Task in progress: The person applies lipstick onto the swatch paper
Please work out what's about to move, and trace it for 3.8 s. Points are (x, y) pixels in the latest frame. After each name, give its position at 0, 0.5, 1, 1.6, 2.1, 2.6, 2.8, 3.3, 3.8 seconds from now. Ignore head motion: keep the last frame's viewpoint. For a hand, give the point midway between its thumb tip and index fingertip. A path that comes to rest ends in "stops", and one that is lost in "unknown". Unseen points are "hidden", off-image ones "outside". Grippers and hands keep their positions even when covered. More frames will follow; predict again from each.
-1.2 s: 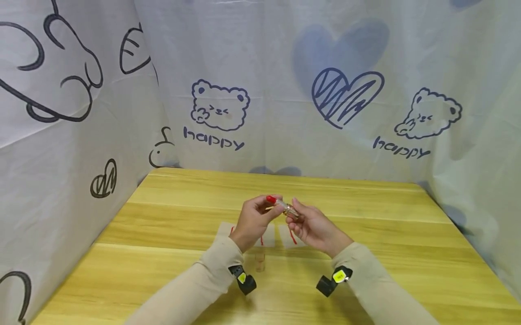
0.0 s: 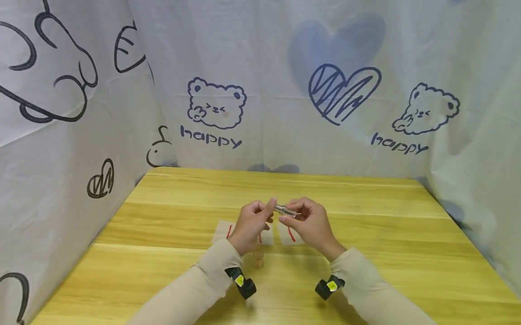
red lipstick in silver tube: (287, 211) (291, 220) (292, 231) (289, 233) (282, 235) (279, 237) (279, 237) (276, 241) (277, 245)
clear lipstick cap: (258, 259) (258, 259) (258, 259) (258, 257) (256, 241) (257, 239) (259, 239) (262, 241) (266, 240)
left hand: (271, 205) (259, 230) (256, 255) (258, 253) (257, 244) (266, 239) (267, 239) (270, 241) (272, 236)
right hand: (280, 211) (289, 219) (291, 228) (287, 229) (280, 230) (276, 234) (276, 235) (275, 236) (274, 243)

